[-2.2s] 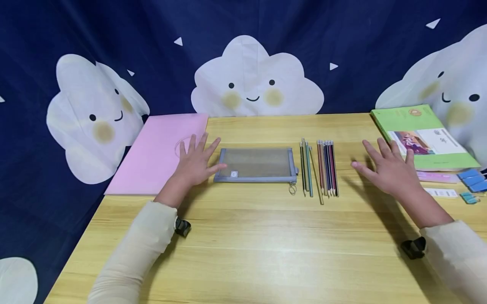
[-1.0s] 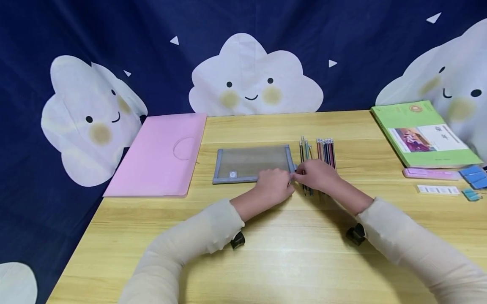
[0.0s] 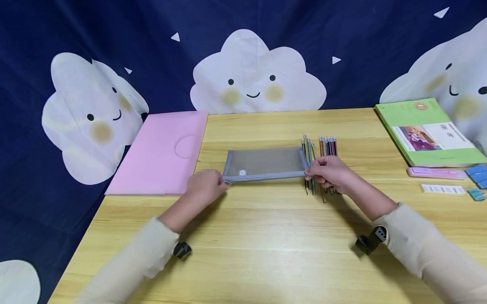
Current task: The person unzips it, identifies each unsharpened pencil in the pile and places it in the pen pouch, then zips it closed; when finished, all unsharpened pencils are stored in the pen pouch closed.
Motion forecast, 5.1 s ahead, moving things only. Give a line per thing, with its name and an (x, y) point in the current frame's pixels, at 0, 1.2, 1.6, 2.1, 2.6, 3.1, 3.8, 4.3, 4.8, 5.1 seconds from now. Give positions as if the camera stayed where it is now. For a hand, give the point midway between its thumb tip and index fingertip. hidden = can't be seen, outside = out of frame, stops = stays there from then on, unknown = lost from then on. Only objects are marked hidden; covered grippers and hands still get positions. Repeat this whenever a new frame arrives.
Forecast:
gray mesh zipper pen pouch: (266, 164) (257, 164) (256, 167) (252, 165) (252, 165) (254, 166) (257, 164) (261, 164) stops
black unsharpened pencil: (336, 149) (336, 149) (336, 149) (336, 149) (342, 166) (347, 169) (332, 141) (285, 157) (272, 167) hidden
left hand: (219, 187) (237, 179) (236, 171) (238, 167) (240, 167) (243, 168) (247, 167) (255, 166) (263, 171) (261, 169)
right hand: (308, 175) (297, 170) (312, 149) (347, 143) (339, 158) (340, 162) (329, 135) (283, 149) (268, 159) (272, 157)

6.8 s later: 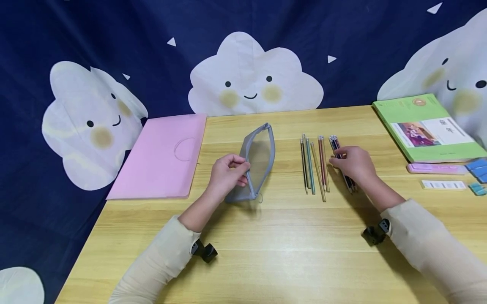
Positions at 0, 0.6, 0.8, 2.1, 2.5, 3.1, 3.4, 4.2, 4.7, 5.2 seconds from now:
yellow unsharpened pencil: (326, 164) (326, 165) (326, 166) (267, 164) hidden hidden hidden hidden hidden hidden
yellow unsharpened pencil: (318, 171) (318, 171) (318, 171) (318, 171) (318, 171) (318, 171) (318, 171) (319, 172) (318, 165) (303, 143)
left hand: (247, 164) (247, 165) (247, 165) (258, 170) stops
right hand: (332, 156) (326, 158) (325, 159) (267, 164) (267, 163) (321, 144) (321, 151) (315, 164) (316, 155) (307, 138)

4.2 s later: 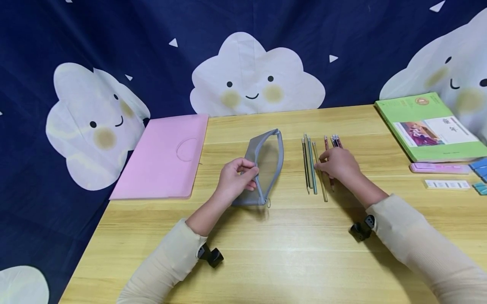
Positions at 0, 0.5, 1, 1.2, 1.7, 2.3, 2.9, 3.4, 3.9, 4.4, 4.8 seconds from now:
gray mesh zipper pen pouch: (260, 167) (260, 167) (261, 167) (262, 167) (267, 171) (266, 172) (265, 172) (265, 171) (265, 171) (268, 171) (269, 174)
yellow unsharpened pencil: (320, 171) (320, 165) (304, 143) (293, 152) (270, 169) hidden hidden hidden hidden hidden hidden
teal unsharpened pencil: (313, 166) (313, 166) (313, 166) (313, 166) (313, 166) (313, 166) (312, 166) (316, 170) (310, 143) (287, 161) (276, 165)
left hand: (256, 170) (256, 169) (257, 170) (258, 170) (263, 173) (261, 172) (261, 173) (262, 173) (260, 172) (265, 172) (268, 175)
right hand: (317, 163) (318, 155) (308, 138) (296, 146) (270, 166) (312, 148) (310, 159) (314, 164) (310, 140) (287, 161) (272, 177)

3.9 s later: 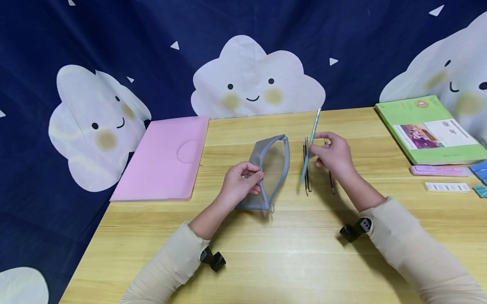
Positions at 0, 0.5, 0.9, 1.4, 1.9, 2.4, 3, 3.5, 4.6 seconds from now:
teal unsharpened pencil: (310, 145) (287, 163) (277, 166) hidden hidden hidden hidden hidden hidden
yellow unsharpened pencil: (308, 164) (308, 164) (308, 164) (308, 164) (308, 164) (312, 166) (318, 160) (292, 156) hidden
right hand: (311, 142) (288, 163) (273, 178) (295, 155) (308, 156) (311, 162) (317, 157) (293, 156) (277, 177)

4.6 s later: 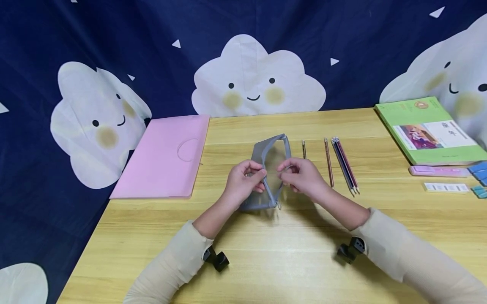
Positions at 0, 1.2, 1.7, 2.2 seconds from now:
gray mesh zipper pen pouch: (266, 172) (269, 167) (270, 170) (271, 183)
left hand: (264, 171) (280, 193) (274, 206) (248, 210)
right hand: (277, 176) (283, 193) (283, 192) (305, 171)

